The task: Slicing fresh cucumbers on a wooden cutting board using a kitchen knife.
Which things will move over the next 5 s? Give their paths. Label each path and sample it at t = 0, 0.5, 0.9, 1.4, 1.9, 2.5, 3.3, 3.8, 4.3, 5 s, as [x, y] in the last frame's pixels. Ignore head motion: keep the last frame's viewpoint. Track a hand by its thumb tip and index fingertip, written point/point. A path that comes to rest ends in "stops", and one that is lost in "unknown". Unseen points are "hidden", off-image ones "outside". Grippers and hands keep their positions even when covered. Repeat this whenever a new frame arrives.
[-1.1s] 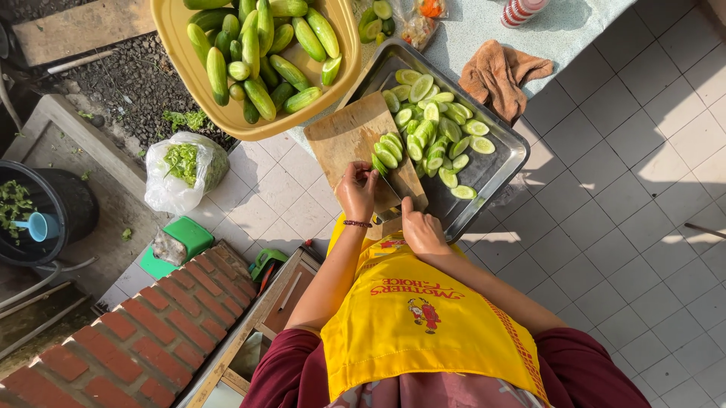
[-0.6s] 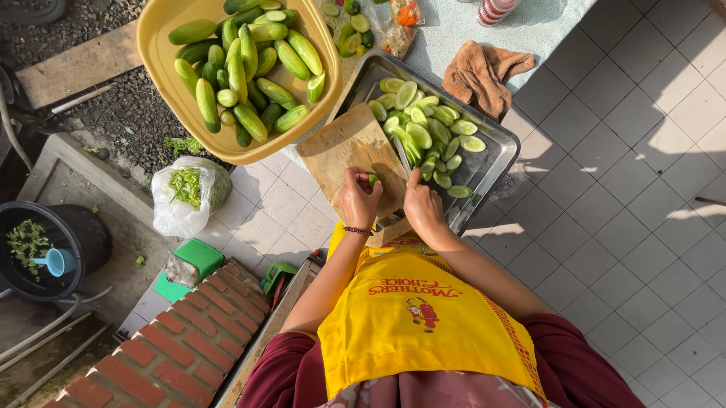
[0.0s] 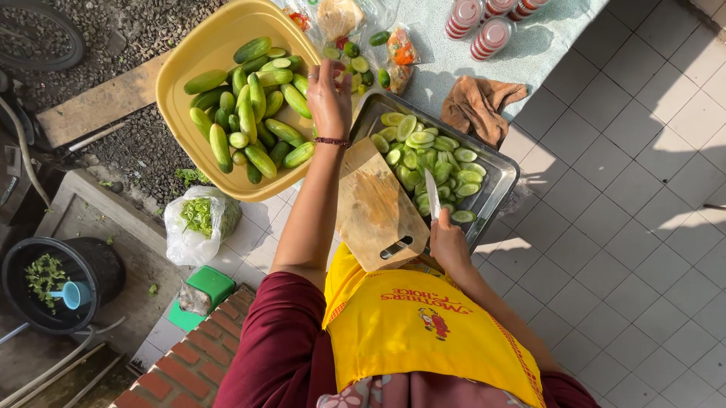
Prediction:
kitchen knife with yellow handle: [433, 199] [429, 200] [406, 194] [409, 201] [400, 200] [390, 193] [387, 188] [399, 209] [411, 221] [404, 221]
small green cucumber: [296, 101] [304, 105] [372, 179] [381, 187] [384, 201] [383, 201] [385, 205] [383, 206] [384, 210] [379, 211]
left hand: [346, 77]/[342, 69] [296, 105]/[302, 99] [388, 188]/[361, 176] [376, 184]/[383, 177] [393, 208]/[379, 188] [390, 210]/[382, 189] [392, 211]/[386, 196] [390, 209]/[382, 198] [389, 213]/[381, 200] [386, 212]/[379, 205]
right hand: [431, 223]/[436, 223] [429, 223]/[436, 211] [415, 222]/[419, 204] [420, 229]/[423, 208] [416, 231]/[414, 208] [403, 218]/[401, 194] [404, 216]/[400, 193] [423, 239]/[417, 214] [433, 250]/[427, 229] [427, 251]/[422, 229]

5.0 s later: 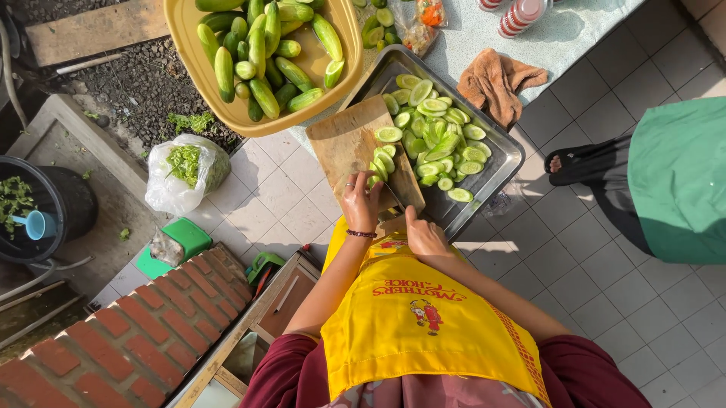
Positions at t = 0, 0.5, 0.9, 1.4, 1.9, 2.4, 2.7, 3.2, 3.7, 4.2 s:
kitchen knife with yellow handle: [396, 197] [383, 181] [394, 197] [374, 178] [387, 196] [402, 192] [399, 191] [395, 113] outside [404, 5]
small green cucumber: [373, 180] [372, 182] [372, 178] [368, 180] [370, 180] [372, 177] [374, 180] [388, 137] hidden hidden
bunch of cucumber slices: [385, 154] [385, 154] [385, 154] [385, 154] [385, 154] [385, 154] [385, 154] [385, 154] [385, 154] [378, 134]
left hand: [380, 184]/[374, 175] [378, 186]/[374, 175] [376, 183]/[372, 184] [373, 182]/[370, 181] [373, 183]/[370, 184] [371, 186]/[380, 180] [380, 186]/[371, 182] [397, 137]/[383, 145] [365, 91]/[354, 86] [363, 192]/[350, 195]
right hand: [414, 231]/[413, 208] [395, 208]/[394, 184] [409, 225]/[411, 204] [388, 204]/[388, 185] [400, 221]/[402, 201] [416, 218]/[420, 206] [412, 216]/[416, 204] [415, 132]/[399, 123] [415, 22]/outside [389, 178]/[367, 164]

